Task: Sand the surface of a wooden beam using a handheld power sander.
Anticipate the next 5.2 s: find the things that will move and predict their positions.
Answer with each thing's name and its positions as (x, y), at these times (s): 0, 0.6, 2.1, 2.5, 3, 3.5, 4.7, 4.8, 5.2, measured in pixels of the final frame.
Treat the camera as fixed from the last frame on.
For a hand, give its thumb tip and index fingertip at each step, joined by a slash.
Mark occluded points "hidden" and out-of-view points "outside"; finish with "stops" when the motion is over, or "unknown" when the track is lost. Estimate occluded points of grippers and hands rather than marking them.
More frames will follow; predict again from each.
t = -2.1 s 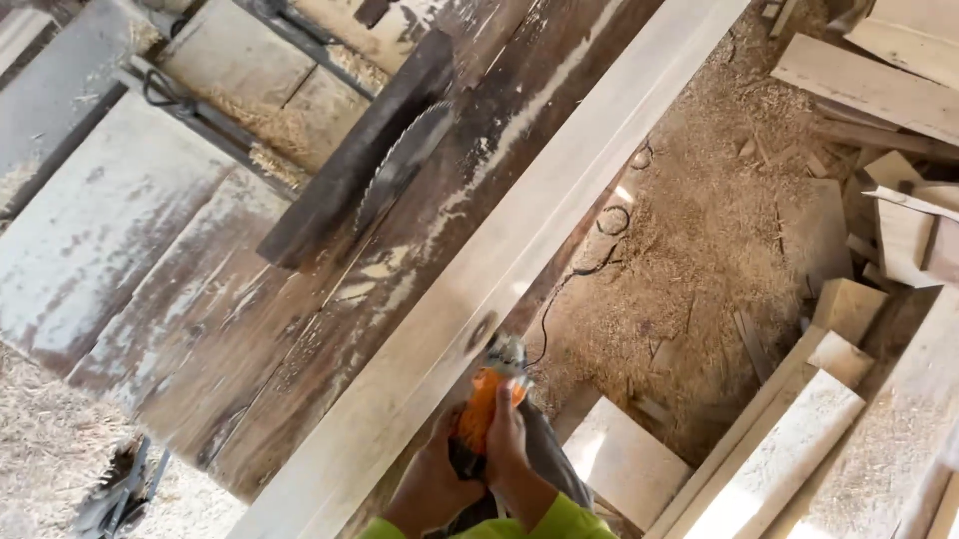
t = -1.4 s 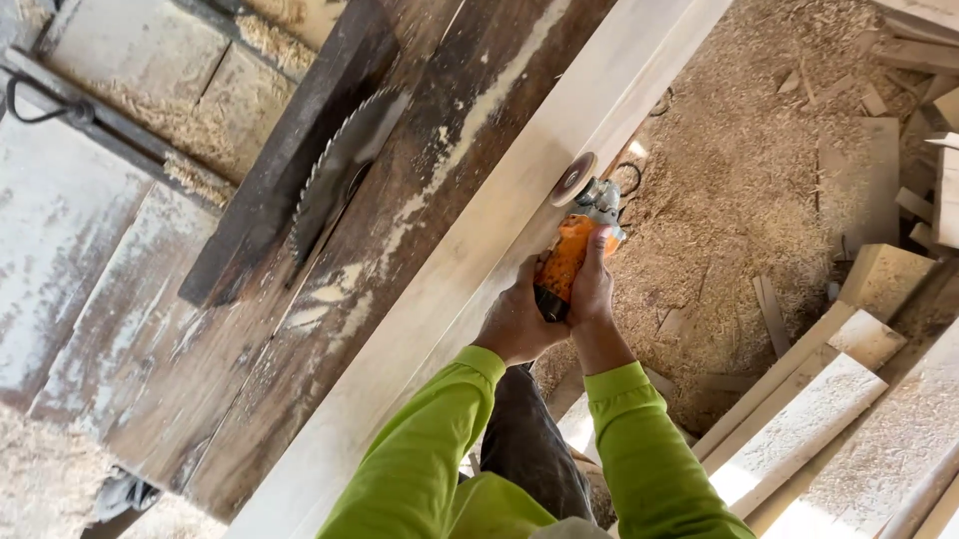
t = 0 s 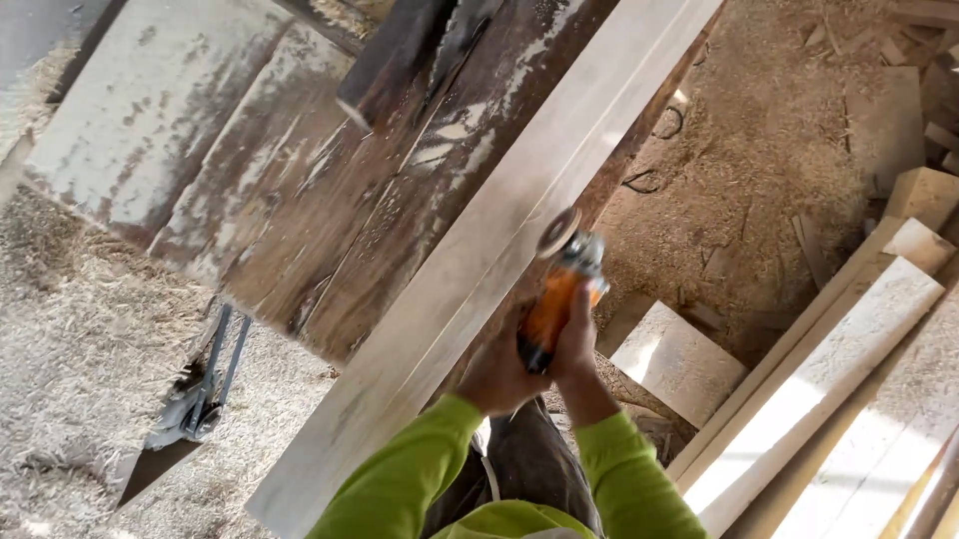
orange and black angle grinder sander: (560, 296) (584, 244) (543, 259) (534, 271) (463, 421) (468, 459) (533, 374) (530, 390) (491, 470)
left hand: (553, 379)/(530, 298) (581, 322)/(552, 251) (529, 332)/(507, 262) (524, 345)/(497, 279) (437, 513)/(427, 436) outside/(422, 473) (517, 461)/(493, 384) (507, 480)/(490, 405) outside/(458, 481)
right hand: (588, 286)/(553, 280) (615, 231)/(573, 239) (533, 261)/(528, 253) (519, 270)/(516, 267) (451, 413)/(449, 407) (452, 459)/(452, 452) (517, 367)/(516, 360) (513, 385)/(513, 378) (480, 459)/(479, 450)

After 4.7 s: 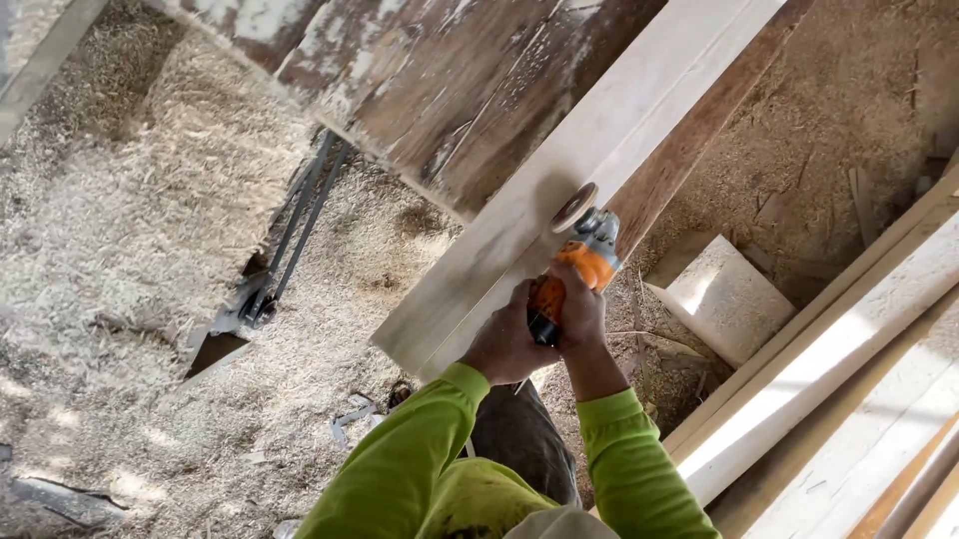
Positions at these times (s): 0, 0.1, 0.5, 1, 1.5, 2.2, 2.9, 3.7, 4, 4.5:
orange and black angle grinder sander: (577, 269) (574, 286) (530, 371) (521, 397) (566, 346) (537, 400) (414, 522) (391, 492) outside (377, 494)
left hand: (561, 352)/(535, 280) (551, 371)/(532, 302) (510, 455)/(498, 381) (498, 486)/(485, 407) (551, 427)/(522, 349) (510, 487)/(496, 408) outside (413, 534)/(407, 508) outside/(412, 518) (407, 512)/(419, 480)
right hand: (559, 264)/(557, 261) (555, 282)/(553, 279) (519, 361)/(516, 357) (508, 393)/(507, 384) (554, 342)/(550, 331) (520, 392)/(522, 384) (404, 508)/(403, 516) (387, 503)/(400, 492) outside (344, 535)/(358, 502)

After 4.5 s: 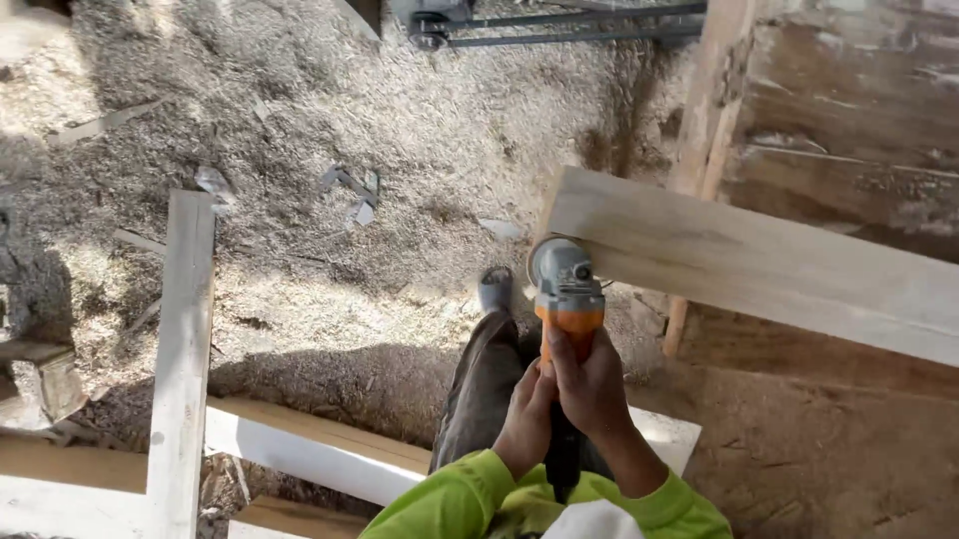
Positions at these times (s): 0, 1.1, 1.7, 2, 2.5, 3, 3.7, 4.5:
orange and black angle grinder sander: (569, 329) (689, 323) (347, 284) (404, 294) (552, 297) (774, 319) (375, 327) (417, 316)
left hand: (548, 365)/(567, 355) (671, 349)/(659, 344) (375, 334)/(363, 306) (428, 353)/(413, 326) (548, 334)/(562, 324) (760, 370)/(751, 351) (378, 365)/(394, 351) (422, 355)/(439, 336)
right hand: (552, 326)/(557, 311) (684, 320)/(676, 325) (310, 300)/(344, 287) (370, 307)/(397, 299) (540, 295)/(550, 291) (785, 309)/(767, 331) (360, 331)/(383, 320) (391, 330)/(415, 313)

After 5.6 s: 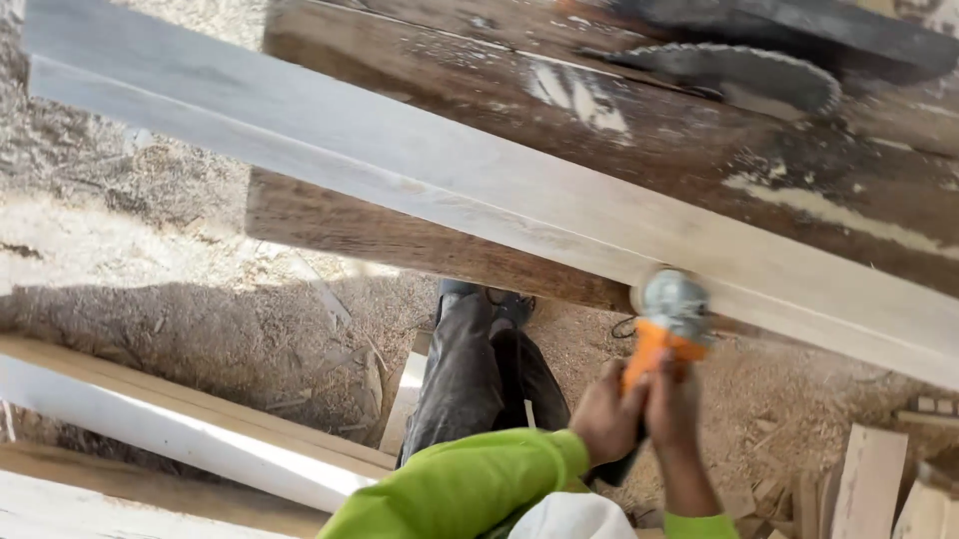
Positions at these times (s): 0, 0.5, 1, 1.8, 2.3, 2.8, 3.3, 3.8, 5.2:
orange and black angle grinder sander: (659, 353) (340, 276) (634, 311) (617, 317) (469, 288) (859, 369) outside (738, 330) (776, 338)
left hand: (644, 378)/(635, 366) (349, 317)/(374, 293) (625, 351)/(627, 340) (607, 351)/(598, 342) (472, 325)/(479, 300) (852, 401)/(846, 396) outside (736, 365)/(731, 337) (746, 368)/(753, 348)
right hand: (669, 352)/(649, 355) (308, 287)/(335, 270) (627, 309)/(628, 303) (613, 321)/(605, 325) (448, 299)/(464, 288) (867, 370)/(845, 363) outside (745, 340)/(733, 331) (815, 356)/(794, 341)

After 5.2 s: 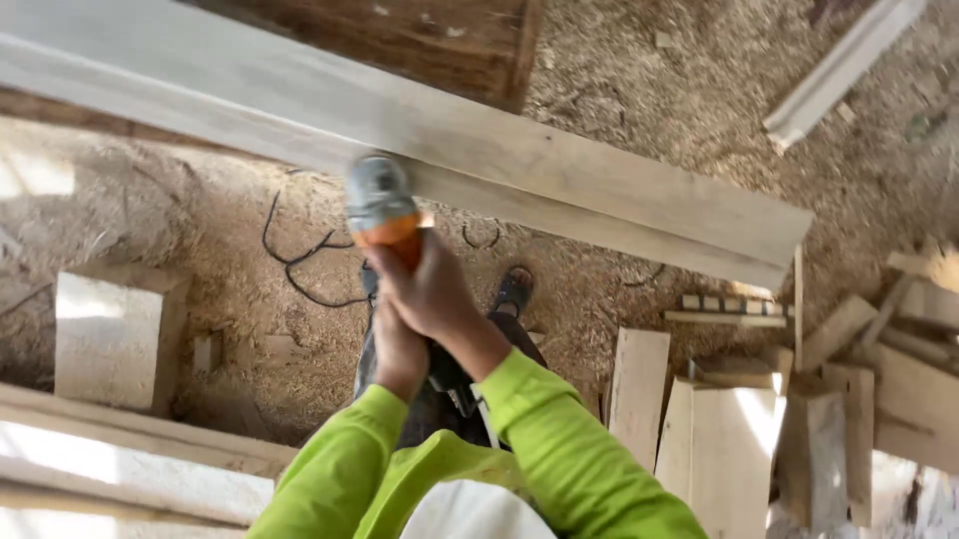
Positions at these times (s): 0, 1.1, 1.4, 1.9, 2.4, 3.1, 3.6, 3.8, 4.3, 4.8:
orange and black angle grinder sander: (394, 244) (750, 383) (648, 323) (784, 372) (765, 364) (727, 352) (804, 380) (740, 373) (866, 460) (904, 431)
long pale wooden beam: (240, 90) (240, 90) (240, 90) (240, 90) (240, 90) (240, 90) (240, 90) (240, 90) (507, 148) (529, 100)
left hand: (381, 282)/(413, 265) (646, 349)/(633, 340) (612, 336)/(633, 338) (754, 376)/(756, 378) (732, 374)/(735, 377) (684, 362)/(700, 361) (780, 382)/(771, 390) (715, 388)/(721, 385) (638, 232)/(712, 211) (688, 204)/(720, 178)
right hand: (372, 252)/(391, 244) (754, 374)/(733, 378) (676, 329)/(679, 320) (795, 365)/(778, 365) (785, 362)/(771, 358) (759, 355)/(754, 340) (822, 377)/(802, 373) (761, 374)/(745, 367) (895, 455)/(848, 444) (949, 436)/(887, 404)

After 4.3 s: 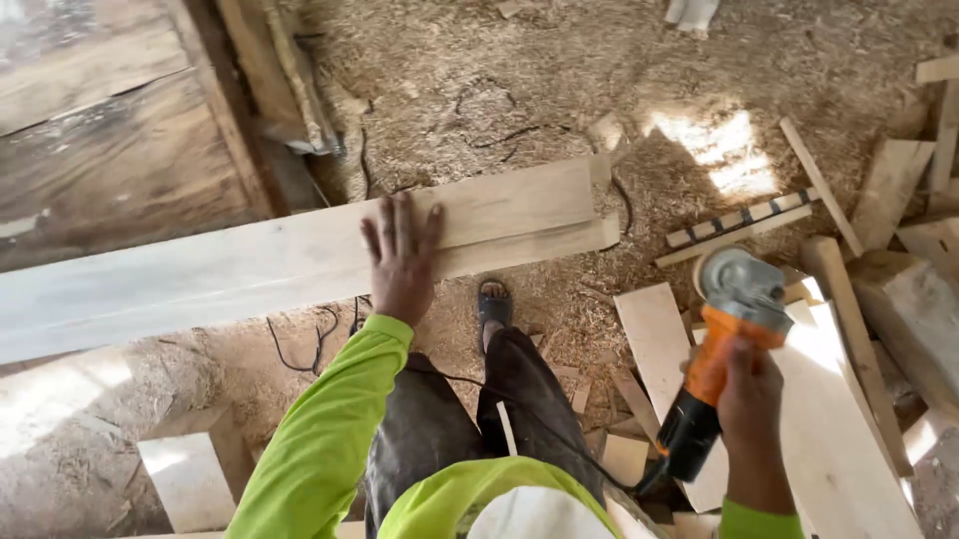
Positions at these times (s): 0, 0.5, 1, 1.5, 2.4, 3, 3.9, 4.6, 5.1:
orange and black angle grinder sander: (722, 356) (686, 334) (597, 259) (304, 345) (347, 309) (666, 242) (423, 299) (661, 248) (256, 340)
long pale wooden beam: (165, 284) (110, 258) (37, 272) stops
left hand: (406, 249)/(437, 202) (389, 220)/(418, 173) (462, 293)/(417, 245) (310, 381)/(341, 356) (346, 348)/(385, 340) (654, 269)/(647, 277) (434, 344)/(460, 323) (648, 286)/(634, 290) (237, 395)/(281, 377)
right hand: (737, 343)/(710, 344) (710, 326)/(676, 307) (614, 229)/(597, 242) (265, 344)/(299, 340) (315, 313)/(342, 302) (672, 233)/(656, 246) (393, 311)/(410, 298) (672, 235)/(658, 247) (252, 334)/(279, 332)

